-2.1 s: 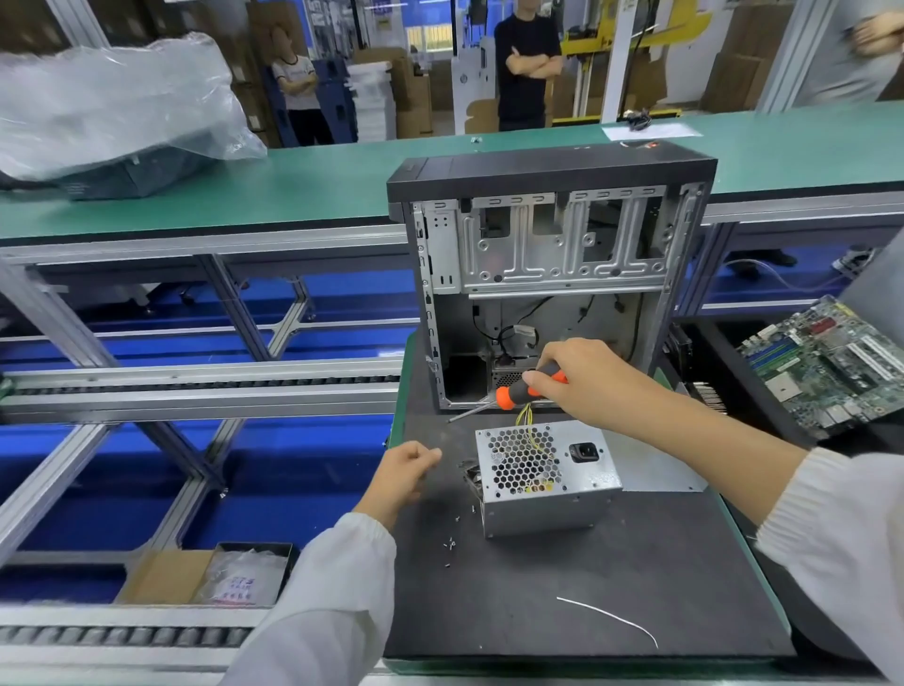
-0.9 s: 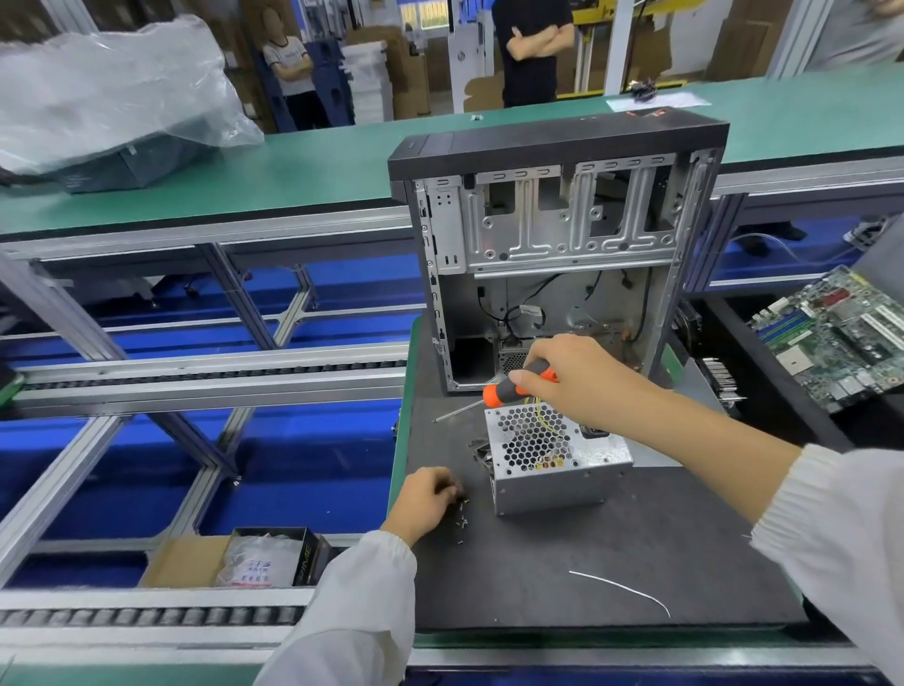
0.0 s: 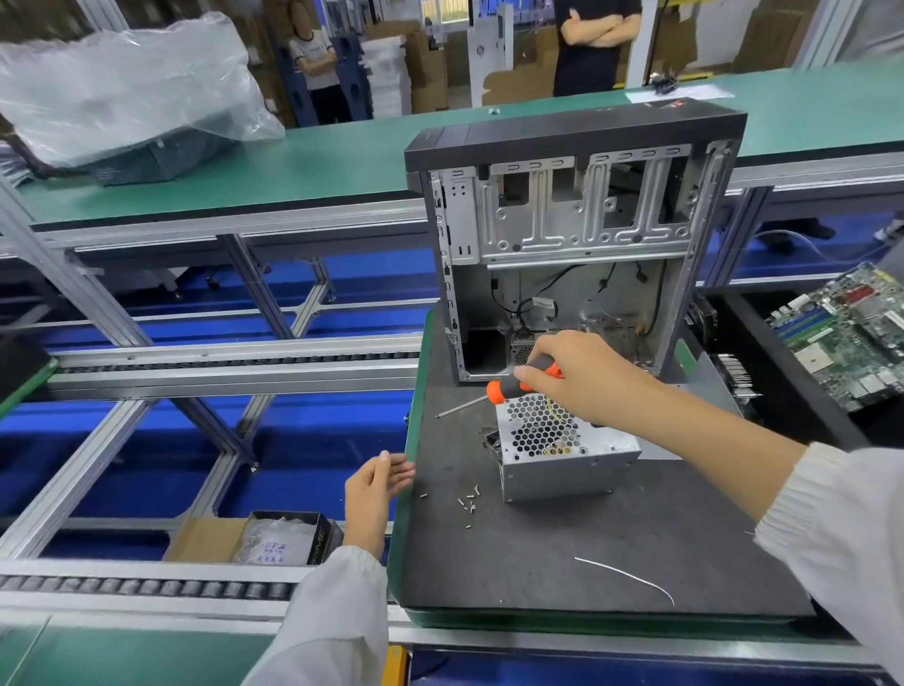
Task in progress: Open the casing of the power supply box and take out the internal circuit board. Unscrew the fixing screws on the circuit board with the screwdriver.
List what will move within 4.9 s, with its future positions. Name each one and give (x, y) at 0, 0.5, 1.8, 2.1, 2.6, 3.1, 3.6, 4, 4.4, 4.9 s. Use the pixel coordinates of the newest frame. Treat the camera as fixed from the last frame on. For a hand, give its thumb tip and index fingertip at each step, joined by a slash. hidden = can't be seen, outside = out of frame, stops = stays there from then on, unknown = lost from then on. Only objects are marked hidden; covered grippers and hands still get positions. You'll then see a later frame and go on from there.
orange and black screwdriver: (504, 389) (500, 387) (643, 381) (640, 423) (634, 449) (649, 502) (665, 491) (650, 473) (655, 478) (648, 488)
metal power supply box with circuit board: (564, 447) (564, 447) (565, 443) (565, 443) (561, 460) (570, 482) (579, 478) (577, 479) (571, 477) (569, 471)
black power socket: hidden hidden (604, 417) (604, 418) (614, 475) hidden hidden hidden hidden hidden
left hand: (386, 454)/(407, 460) (428, 503)/(424, 496) (525, 418)/(499, 422) (532, 412)/(521, 406) (547, 481)/(508, 418) (557, 542)/(545, 467) (584, 480)/(576, 476) (622, 473)/(619, 467) (629, 486)/(611, 481) (610, 495)/(602, 486)
right hand: (514, 365)/(532, 373) (509, 364)/(528, 371) (622, 386)/(638, 398) (596, 410)/(611, 429) (603, 485)/(607, 452) (620, 533)/(635, 498) (651, 486)/(644, 493) (644, 482)/(647, 465) (654, 486)/(658, 479) (620, 510)/(610, 496)

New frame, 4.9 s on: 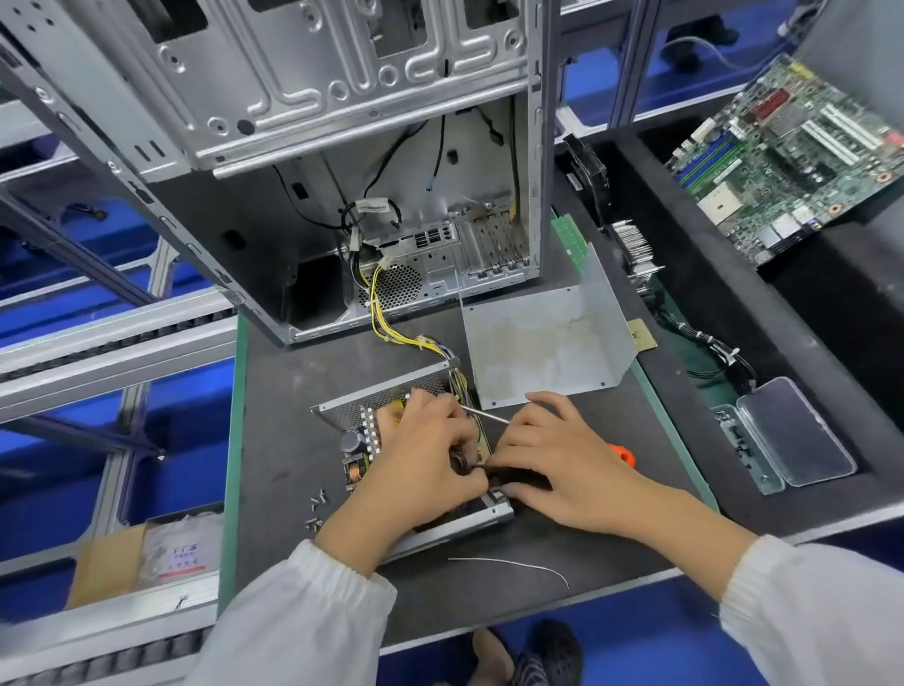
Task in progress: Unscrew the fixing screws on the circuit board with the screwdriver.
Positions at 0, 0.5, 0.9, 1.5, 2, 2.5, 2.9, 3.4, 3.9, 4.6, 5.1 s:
orange and black screwdriver: (548, 437) (548, 437) (548, 437) (548, 437) (548, 437) (548, 437) (548, 437) (548, 437) (548, 437) (539, 422) (509, 406)
metal power supply box with circuit board: (418, 461) (418, 461) (417, 459) (416, 460) (410, 471) (402, 479) (389, 505) (412, 470) (416, 468) (412, 478) (407, 488)
black cooling fan: hidden hidden hidden hidden (390, 521) (386, 516) (326, 446) (537, 313) (500, 343) stops
left hand: (482, 468)/(464, 470) (460, 437)/(459, 475) (458, 424)/(458, 470) (459, 422)/(460, 467) (446, 420)/(454, 426) (402, 530)/(387, 487) (321, 386)/(329, 391) (388, 395)/(372, 353) (396, 416)/(385, 368) (384, 379)/(397, 378) (431, 409)/(436, 397)
right hand: (497, 484)/(484, 467) (480, 484)/(490, 482) (486, 472)/(491, 476) (490, 448)/(484, 441) (466, 462)/(469, 447) (410, 444)/(417, 439) (377, 367)/(374, 325) (558, 294)/(571, 290) (516, 302)/(533, 271) (509, 433)/(517, 434) (497, 440)/(486, 401)

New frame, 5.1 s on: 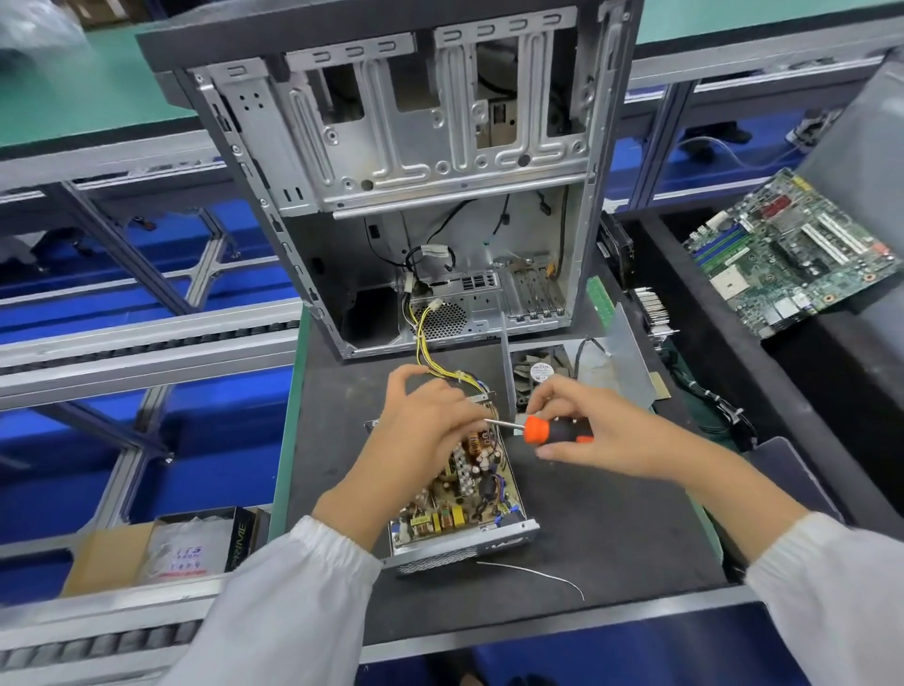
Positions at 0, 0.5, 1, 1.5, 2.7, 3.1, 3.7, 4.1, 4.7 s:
orange and black screwdriver: (544, 430) (553, 344) (569, 406) (566, 411) (561, 410) (561, 407) (561, 406) (568, 371) (496, 450)
black power socket: hidden hidden (507, 518) (503, 507) (516, 490) (520, 480) (519, 481) (519, 481) (528, 485)
left hand: (484, 422)/(488, 413) (462, 426)/(447, 379) (494, 514)/(544, 513) (493, 511)/(528, 500) (509, 501)/(530, 466) (509, 473)/(530, 456) (505, 480)/(523, 459) (507, 482)/(520, 460) (507, 476)/(491, 458)
right hand: (536, 455)/(530, 420) (576, 312)/(571, 306) (561, 369)/(568, 380) (556, 377)/(559, 385) (555, 375)/(558, 382) (556, 371)/(558, 380) (557, 367)/(562, 379) (573, 323)/(574, 329) (474, 441)/(480, 426)

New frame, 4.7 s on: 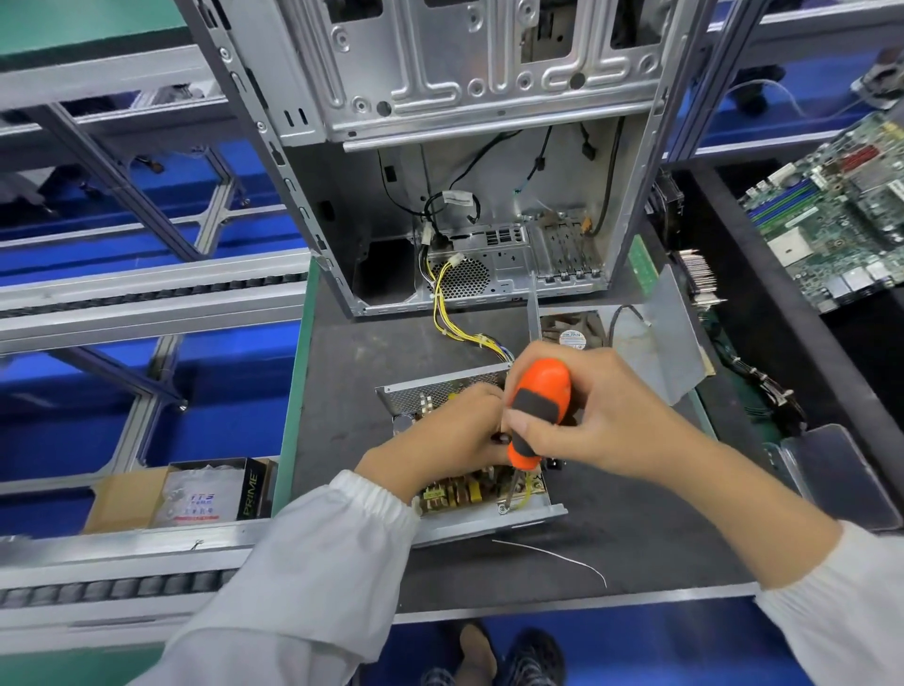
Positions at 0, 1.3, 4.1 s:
orange and black screwdriver: (530, 431) (500, 443) (519, 470)
black power socket: (554, 464) (539, 484) (539, 484)
left hand: (531, 454)/(514, 432) (483, 470)/(507, 465) (498, 436)/(525, 403)
right hand: (503, 419)/(511, 402) (478, 474)/(480, 432) (520, 447)/(531, 439)

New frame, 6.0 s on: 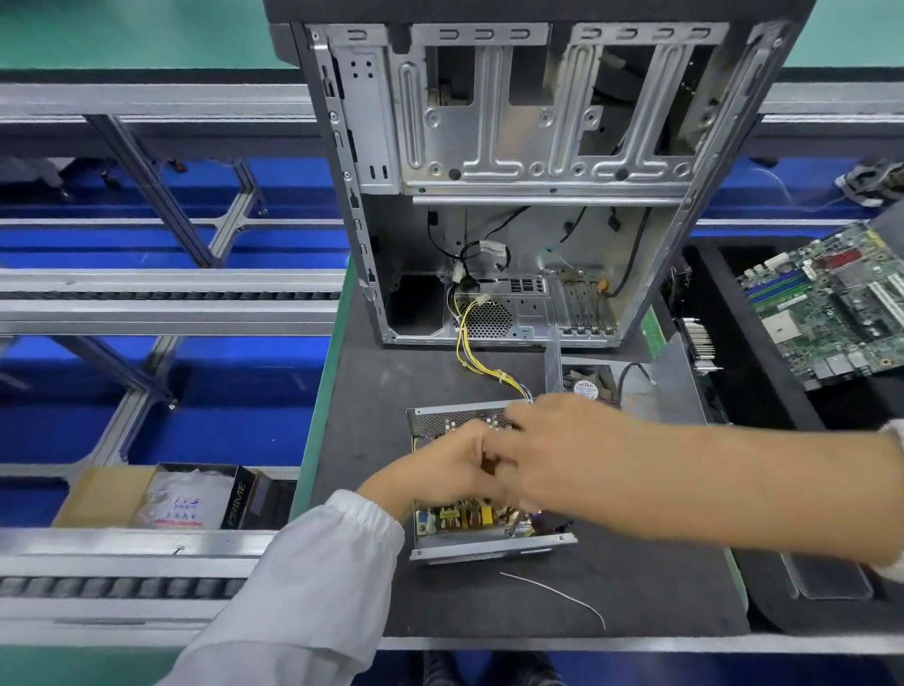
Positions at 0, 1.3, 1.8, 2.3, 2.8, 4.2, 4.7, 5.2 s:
orange and black screwdriver: hidden (531, 502) (538, 481) (535, 483) (532, 487) (544, 479) stops
left hand: (513, 502)/(517, 495) (529, 498)/(551, 480) (531, 492)/(558, 466) (528, 483)/(567, 450) (552, 484)/(572, 460) (552, 497)/(582, 466) (554, 498)/(584, 467) (546, 496)/(578, 475)
right hand: (499, 479)/(524, 451) (484, 466)/(507, 431) (492, 489)/(534, 426) (550, 453)/(505, 431) (542, 456)/(526, 434) (542, 482)/(505, 455) (559, 474)/(513, 449) (539, 466)/(533, 444)

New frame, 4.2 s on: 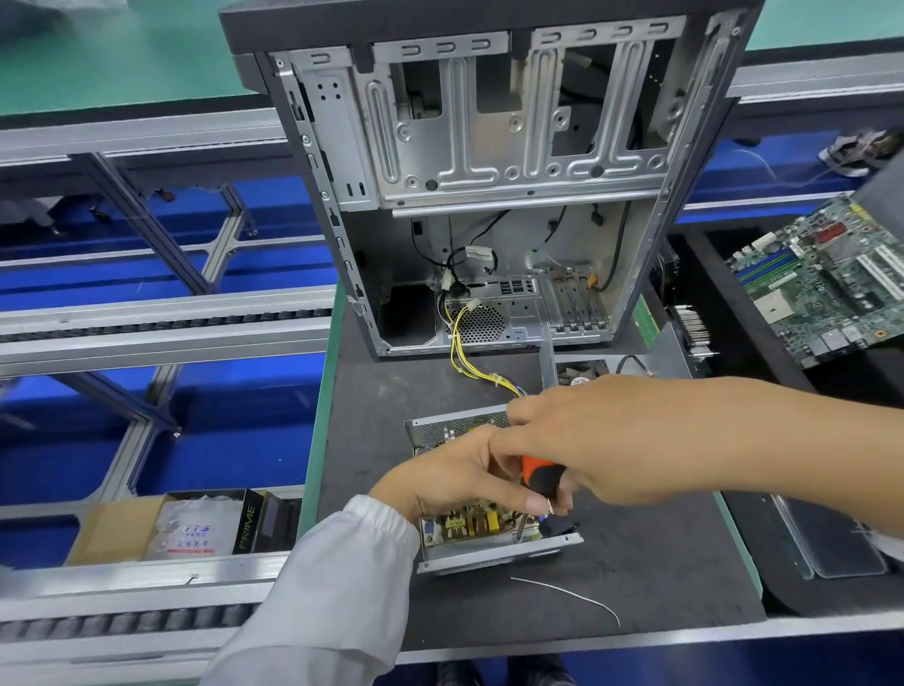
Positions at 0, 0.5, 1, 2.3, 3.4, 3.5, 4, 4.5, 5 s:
orange and black screwdriver: (542, 481) (544, 481) (541, 480) (535, 481) (564, 465) (566, 464) (565, 465) (587, 450) (606, 422)
left hand: (553, 498)/(580, 464) (555, 498)/(582, 465) (548, 497)/(577, 474) (511, 496)/(533, 468) (515, 514)/(509, 533) (508, 506)/(504, 532) (501, 500)/(497, 524) (512, 505)/(514, 520) (528, 507)/(520, 519)
right hand: (541, 484)/(503, 460) (558, 475)/(510, 453) (537, 468)/(529, 447) (571, 448)/(517, 465) (577, 448)/(546, 455) (576, 449)/(547, 453) (581, 451)/(549, 454) (599, 443)/(567, 441) (624, 414)/(592, 417)

